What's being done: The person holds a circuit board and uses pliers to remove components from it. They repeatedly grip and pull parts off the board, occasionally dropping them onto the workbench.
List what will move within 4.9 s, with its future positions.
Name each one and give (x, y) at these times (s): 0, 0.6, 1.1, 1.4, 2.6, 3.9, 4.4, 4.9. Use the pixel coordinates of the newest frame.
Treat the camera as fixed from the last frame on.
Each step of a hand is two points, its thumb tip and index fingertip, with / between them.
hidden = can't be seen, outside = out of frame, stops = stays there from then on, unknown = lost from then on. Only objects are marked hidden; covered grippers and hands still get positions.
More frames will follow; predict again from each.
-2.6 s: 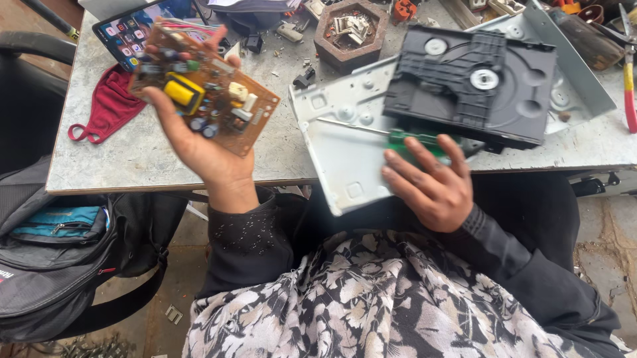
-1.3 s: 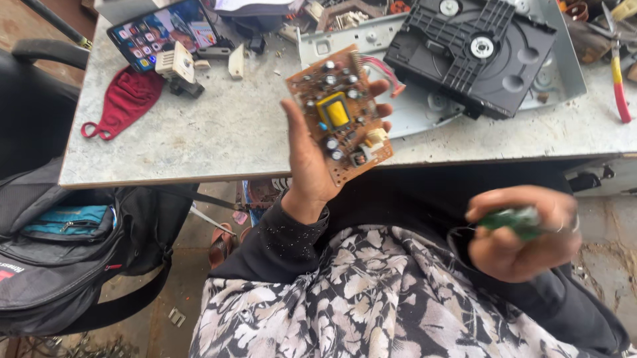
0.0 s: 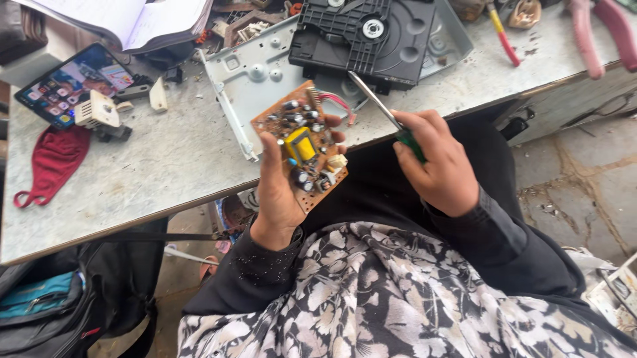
brown circuit board with yellow transformer: (300, 147) (266, 136) (278, 133) (295, 155) (312, 150) (324, 142) (321, 141) (341, 153)
green-handled screwdriver: (392, 121) (333, 127) stops
red and yellow handled pliers: (498, 22) outside (520, 91) (526, 152) (418, 171) (374, 199) (363, 196) (361, 193)
left hand: (260, 138)/(310, 106) (215, 129)/(258, 92) (230, 126)/(288, 93) (258, 156)/(316, 107) (277, 134)/(333, 111) (302, 171)/(328, 108) (290, 151)/(329, 113) (302, 133)/(357, 120)
right hand: (398, 147)/(397, 116) (472, 41)/(477, 18) unknown

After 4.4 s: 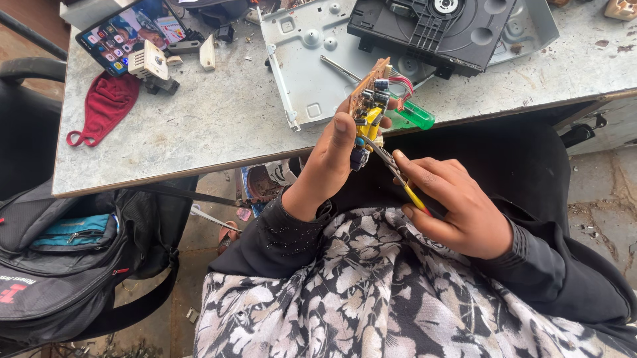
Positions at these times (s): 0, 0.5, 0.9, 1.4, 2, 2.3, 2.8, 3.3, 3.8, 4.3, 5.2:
brown circuit board with yellow transformer: (369, 114) (387, 131) (370, 115) (364, 107) (373, 108) (368, 107) (366, 135) (334, 113) (351, 116) (360, 122) (351, 120)
red and yellow handled pliers: (402, 181) (398, 179) (413, 173) (415, 169) (415, 174) (411, 172) (403, 184) (435, 218) (405, 174) (401, 181) (409, 169)
left hand: (337, 120)/(380, 86) (350, 103)/(409, 98) (335, 112)/(385, 82) (340, 121)/(367, 63) (370, 135)/(372, 75) (360, 128)/(373, 76) (320, 98)/(394, 107) (281, 78)/(356, 65) (306, 108)/(365, 80) (324, 123)/(376, 84) (290, 99)/(379, 86)
right hand: (408, 212)/(397, 152) (409, 201)/(393, 152) (421, 203)/(412, 142) (424, 191)/(415, 141) (423, 195)/(410, 143) (422, 191)/(404, 145) (418, 198)/(397, 162) (441, 225)/(415, 183) (421, 193)/(409, 148) (416, 200)/(392, 161) (419, 202)/(403, 167)

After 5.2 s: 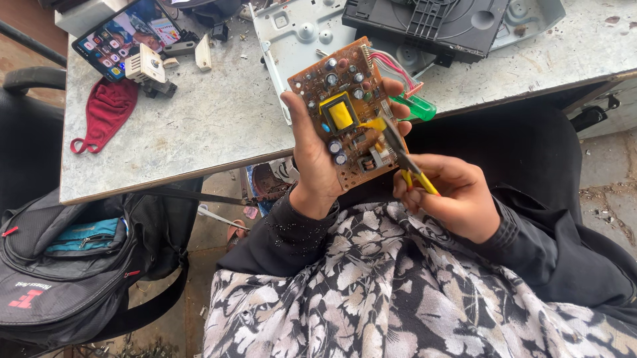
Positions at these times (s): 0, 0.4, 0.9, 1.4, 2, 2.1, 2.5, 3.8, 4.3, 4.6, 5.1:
brown circuit board with yellow transformer: (344, 114) (375, 127) (390, 131) (363, 126) (338, 106) (344, 111) (344, 119) (338, 115) (352, 114) stops
red and yellow handled pliers: (408, 162) (458, 146) (411, 190) (404, 206) (408, 243) (441, 204) (601, 69) (412, 174) (413, 176) (411, 176) (406, 185)
long yellow tape strip: (372, 124) (423, 106) (379, 149) (363, 156) (328, 265) (343, 172) (529, 16) (630, 35) stops
left hand: (280, 97)/(372, 78) (322, 124)/(406, 99) (355, 136)/(410, 95) (319, 123)/(386, 91) (293, 87)/(363, 71) (291, 103)/(369, 85) (292, 121)/(369, 84) (289, 122)/(361, 80) (320, 135)/(360, 77) (333, 148)/(350, 68) (314, 142)/(378, 84)
right hand: (420, 195)/(402, 160) (457, 188)/(449, 150) (421, 212)/(406, 179) (423, 221)/(405, 187) (426, 264)/(399, 245) (445, 222)/(431, 190) (578, 93)/(612, 40) (424, 197)/(415, 145) (423, 200)/(414, 144) (421, 201)/(411, 146) (418, 206)/(406, 149)

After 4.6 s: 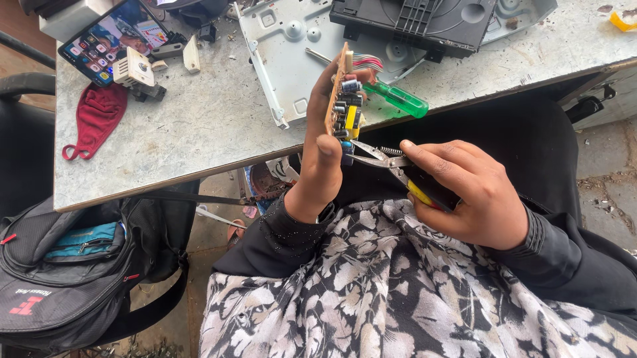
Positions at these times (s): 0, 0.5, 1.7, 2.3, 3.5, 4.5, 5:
brown circuit board with yellow transformer: (343, 109) (347, 113) (358, 104) (358, 109) (360, 121) (365, 109) (358, 111)
red and yellow handled pliers: (406, 173) (404, 182) (419, 169) (412, 173) (399, 182) (424, 177) (410, 170)
left hand: (323, 147)/(340, 64) (304, 142)/(369, 80) (362, 161)/(352, 62) (367, 176)/(357, 73) (309, 103)/(389, 92) (400, 182)/(356, 61) (332, 119)/(371, 79)
right hand: (417, 198)/(404, 142) (413, 203)/(400, 146) (422, 200)/(417, 138) (416, 200)/(401, 144) (413, 211)/(384, 173) (424, 201)/(412, 143) (417, 192)/(390, 160)

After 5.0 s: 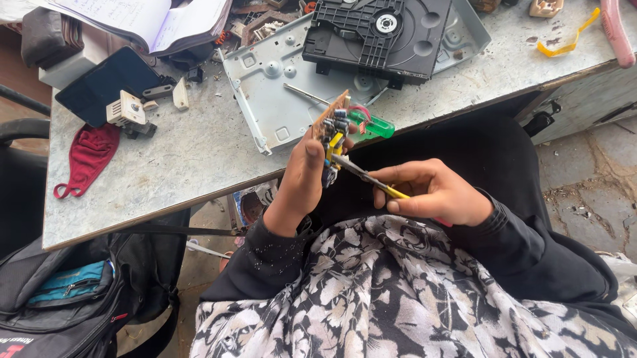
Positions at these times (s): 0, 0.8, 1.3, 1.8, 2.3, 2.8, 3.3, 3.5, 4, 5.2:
brown circuit board with yellow transformer: (333, 137) (338, 138) (339, 139) (339, 143) (340, 145) (346, 144) (358, 152) (371, 149) (376, 144) (345, 140)
red and yellow handled pliers: (381, 186) (384, 183) (382, 182) (366, 190) (385, 180) (524, 29) (538, 6) stops
left hand: (309, 145)/(345, 109) (317, 136)/(353, 114) (315, 135)/(355, 126) (301, 123)/(357, 116) (292, 115)/(356, 106) (297, 114)/(367, 106) (318, 128)/(384, 120) (339, 136)/(395, 125) (356, 149)/(380, 108) (306, 144)/(368, 103)
right hand: (394, 206)/(369, 179) (396, 205)/(375, 165) (394, 201)/(367, 177) (382, 207)/(357, 183) (391, 206)/(374, 161) (503, 61)/(537, 12) (457, 118)/(465, 94) (397, 169)/(386, 153) (380, 172)/(375, 157) (362, 185)/(350, 163)

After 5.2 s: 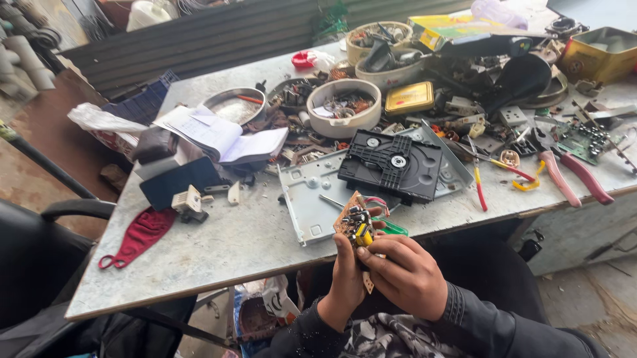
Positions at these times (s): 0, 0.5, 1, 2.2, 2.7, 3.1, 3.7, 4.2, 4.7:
brown circuit board with yellow transformer: (357, 237) (360, 250) (371, 246) (386, 283) (397, 302) (390, 294) (385, 286) (381, 283) (378, 280)
short yellow tape strip: hidden hidden hidden (403, 251) (423, 207) (452, 185) (456, 188) (444, 198) (428, 206)
left hand: (330, 236)/(373, 212) (320, 228)/(384, 217) (338, 241)/(384, 216) (354, 248)/(408, 261) (372, 255)/(420, 274) (359, 249)/(415, 270) (349, 249)/(406, 261) (346, 248)/(401, 258) (344, 247)/(397, 254)
right hand: (370, 272)/(362, 251) (379, 272)/(376, 261) (392, 273)/(391, 254) (413, 243)/(421, 235) (443, 213)/(453, 212) (474, 183)/(478, 178) (473, 187)/(472, 179) (455, 196)/(449, 189) (440, 208)/(435, 194)

